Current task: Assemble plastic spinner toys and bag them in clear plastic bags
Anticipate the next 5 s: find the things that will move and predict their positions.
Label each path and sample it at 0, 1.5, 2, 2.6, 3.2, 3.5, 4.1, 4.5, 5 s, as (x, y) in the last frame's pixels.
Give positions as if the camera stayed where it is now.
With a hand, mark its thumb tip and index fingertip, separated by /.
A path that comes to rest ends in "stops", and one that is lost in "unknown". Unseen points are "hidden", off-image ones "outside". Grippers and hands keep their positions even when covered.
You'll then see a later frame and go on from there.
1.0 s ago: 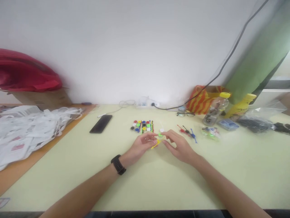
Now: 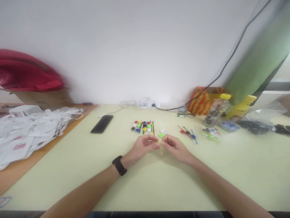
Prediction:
right hand: (162, 142)/(165, 148) (169, 134)/(176, 150) (161, 143)/(164, 147) (166, 137)/(163, 130) (162, 142)/(164, 146) (161, 142)/(164, 147) (167, 135)/(174, 151) (162, 142)/(163, 147) (166, 138)/(164, 131)

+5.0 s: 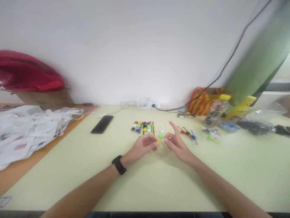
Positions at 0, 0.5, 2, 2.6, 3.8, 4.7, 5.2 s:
yellow plastic spinner: (159, 143) (159, 143) (179, 130) (177, 132) stops
green spinner disc: (161, 136) (161, 136) (161, 136) hidden (158, 145) stops
green spinner arrow: hidden hidden hidden hidden (173, 130) (163, 138) (164, 139)
left hand: (159, 144)/(158, 143) (159, 144)/(158, 144) (158, 149)/(161, 142) (160, 151)/(166, 139) (161, 150)/(159, 147) (160, 148)/(160, 143) (161, 148)/(160, 144)
right hand: (166, 139)/(164, 131) (162, 142)/(167, 148) (182, 134)/(183, 136) (182, 133)/(178, 130) (180, 140)/(178, 139) (164, 140)/(163, 143) (165, 141)/(162, 142)

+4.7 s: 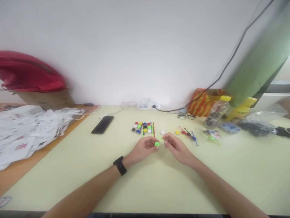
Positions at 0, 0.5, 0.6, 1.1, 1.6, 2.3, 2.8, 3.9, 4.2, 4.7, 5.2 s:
green spinner arrow: (163, 139) (164, 140) (164, 140) (165, 139) (160, 140) (154, 142) (156, 144) (158, 145) (158, 146) (160, 145) (161, 147)
left hand: (160, 148)/(160, 144) (161, 149)/(161, 145) (161, 149)/(161, 145) (161, 150)/(161, 146) (160, 147)/(161, 143) (160, 146)/(160, 142) (158, 147)/(161, 144) (158, 142)/(157, 139) (157, 142)/(157, 139) (158, 144)/(158, 142) (159, 146)/(158, 143)
right hand: (165, 141)/(164, 143) (165, 142)/(163, 143) (165, 142)/(163, 143) (167, 143)/(164, 140) (165, 144)/(164, 141) (161, 146)/(161, 146) (163, 147)/(162, 149) (169, 141)/(169, 127) (167, 146)/(169, 128) (162, 144)/(164, 148) (162, 144)/(163, 146)

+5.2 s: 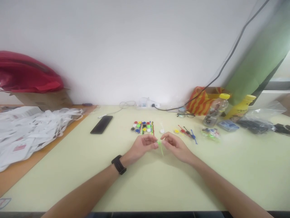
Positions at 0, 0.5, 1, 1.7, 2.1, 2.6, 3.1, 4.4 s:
right hand: (162, 143)/(162, 145) (169, 138)/(174, 150) (161, 145)/(161, 143) (172, 132)/(171, 150) (163, 142)/(165, 144) (162, 143)/(161, 136) (170, 133)/(180, 149) (180, 136)/(178, 135)

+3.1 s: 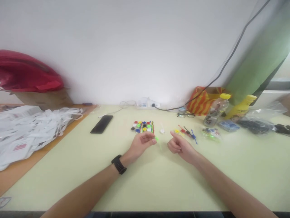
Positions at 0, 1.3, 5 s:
green spinner disc: (157, 139) hidden (182, 137)
green spinner arrow: (159, 142) hidden (183, 138)
white spinner disc: (162, 131) (162, 131) (163, 141)
left hand: (157, 141)/(155, 138) (161, 148)/(161, 146) (162, 146)/(166, 143)
right hand: (170, 133)/(180, 149) (180, 136)/(179, 135) unknown

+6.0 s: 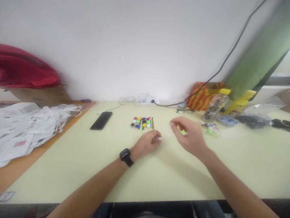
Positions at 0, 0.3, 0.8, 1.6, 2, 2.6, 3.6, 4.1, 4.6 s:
white spinner disc: (160, 139) (159, 139) (158, 136) (157, 134) (158, 135) (157, 135) (158, 132) stops
white spinner arrow: (165, 130) (164, 128) (163, 134) (158, 133) (158, 136) (160, 135) stops
left hand: (160, 140)/(161, 139) (161, 140)/(162, 140) (162, 140)/(160, 136) (161, 139)/(160, 134) (161, 137)/(160, 135) (160, 137)/(158, 136) (157, 132)/(158, 130) (158, 133)/(158, 131) (159, 134)/(158, 132)
right hand: (172, 127)/(170, 125) (168, 135)/(165, 135) (167, 136)/(167, 139) (162, 134)/(160, 134) (161, 136)/(161, 136) (163, 136)/(162, 138) (167, 130)/(174, 143) (168, 134)/(167, 122) (163, 134)/(164, 137)

